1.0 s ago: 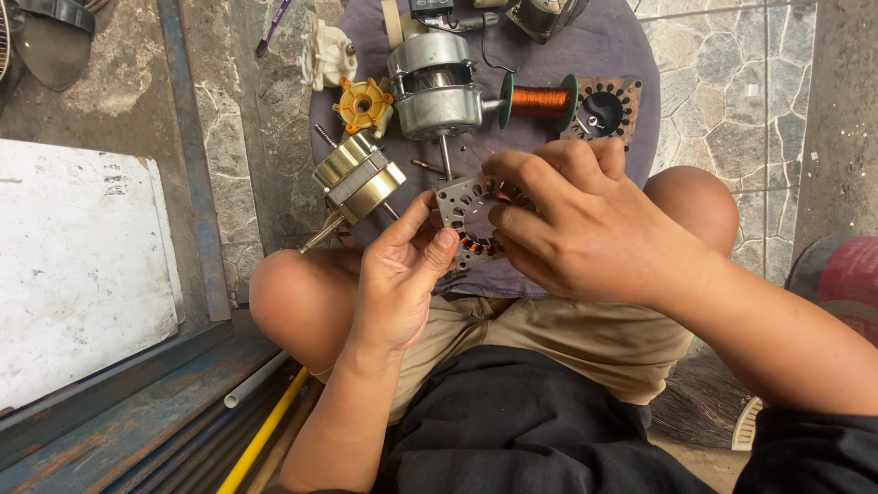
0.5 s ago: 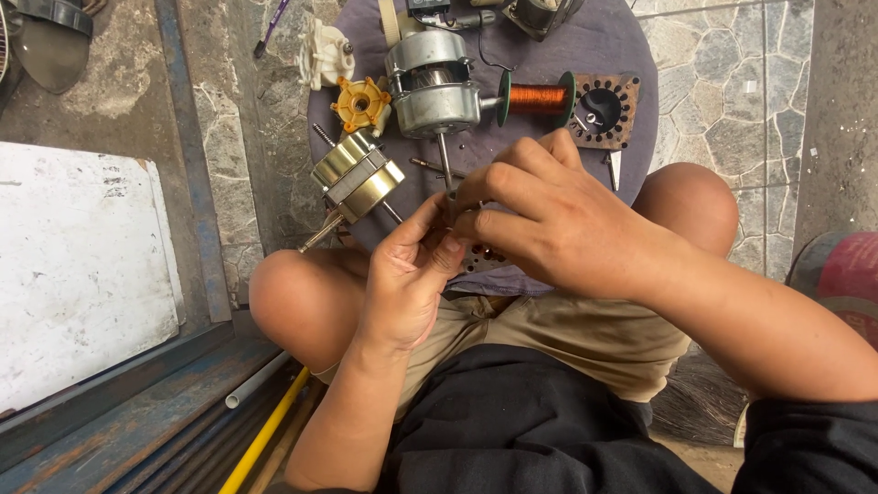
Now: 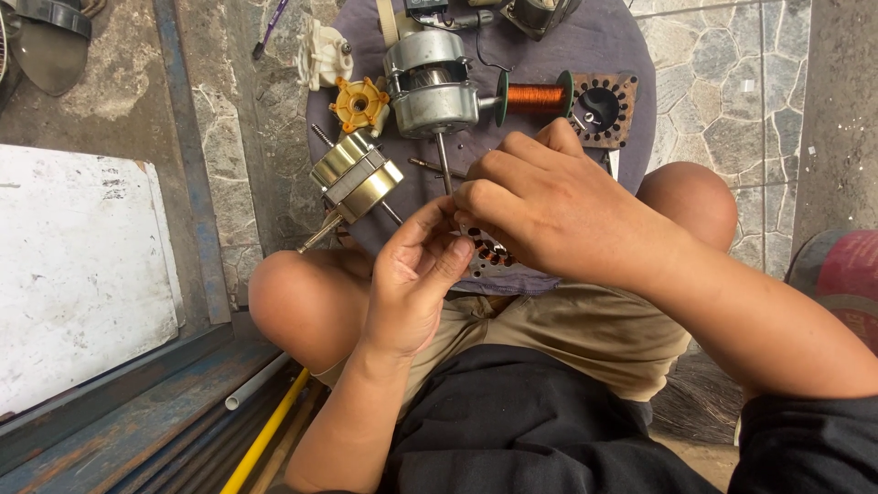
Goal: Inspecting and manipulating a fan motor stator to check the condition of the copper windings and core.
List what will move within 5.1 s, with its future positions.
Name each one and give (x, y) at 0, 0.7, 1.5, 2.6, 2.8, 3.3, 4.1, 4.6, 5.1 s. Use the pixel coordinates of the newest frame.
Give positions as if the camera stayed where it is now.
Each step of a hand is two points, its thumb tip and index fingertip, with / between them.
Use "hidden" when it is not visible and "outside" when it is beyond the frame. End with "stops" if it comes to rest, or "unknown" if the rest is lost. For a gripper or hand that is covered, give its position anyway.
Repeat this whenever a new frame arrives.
grey square stator with copper windings: (494, 228) (489, 226) (491, 228) (479, 225) (479, 226) (481, 224) (486, 218) (492, 230) (473, 227)
left hand: (466, 245)/(464, 200) (465, 240)/(456, 205) (476, 252)/(471, 207) (449, 238)/(450, 199) (448, 240)/(450, 196) (448, 234)/(450, 194) (462, 240)/(453, 190) (461, 252)/(457, 200) (445, 237)/(451, 201)
right hand: (478, 198)/(479, 201) (485, 221)/(483, 229) (460, 225)/(488, 218) (486, 231)/(481, 213) (489, 270)/(475, 214) (478, 264)/(476, 220) (488, 213)/(496, 231) (469, 204)/(483, 207) (495, 234)/(481, 224)

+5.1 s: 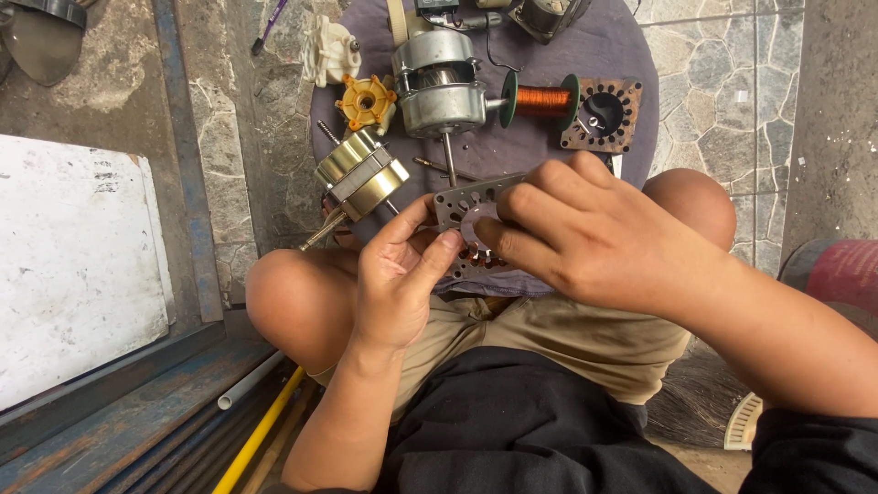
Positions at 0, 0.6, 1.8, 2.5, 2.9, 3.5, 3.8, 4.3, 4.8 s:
left hand: (453, 235)/(458, 199) (456, 230)/(455, 181) (451, 226)/(444, 179) (457, 235)/(454, 191) (466, 243)/(470, 201) (469, 242)/(468, 202) (460, 231)/(459, 189) (451, 229)/(458, 187) (454, 222)/(458, 178)
right hand: (504, 233)/(490, 223) (493, 263)/(484, 224) (494, 220)/(502, 216) (482, 186)/(481, 197) (470, 190)/(485, 200) (472, 190)/(499, 202) (489, 202)/(484, 197) (503, 255)/(488, 216) (494, 217)/(483, 185)

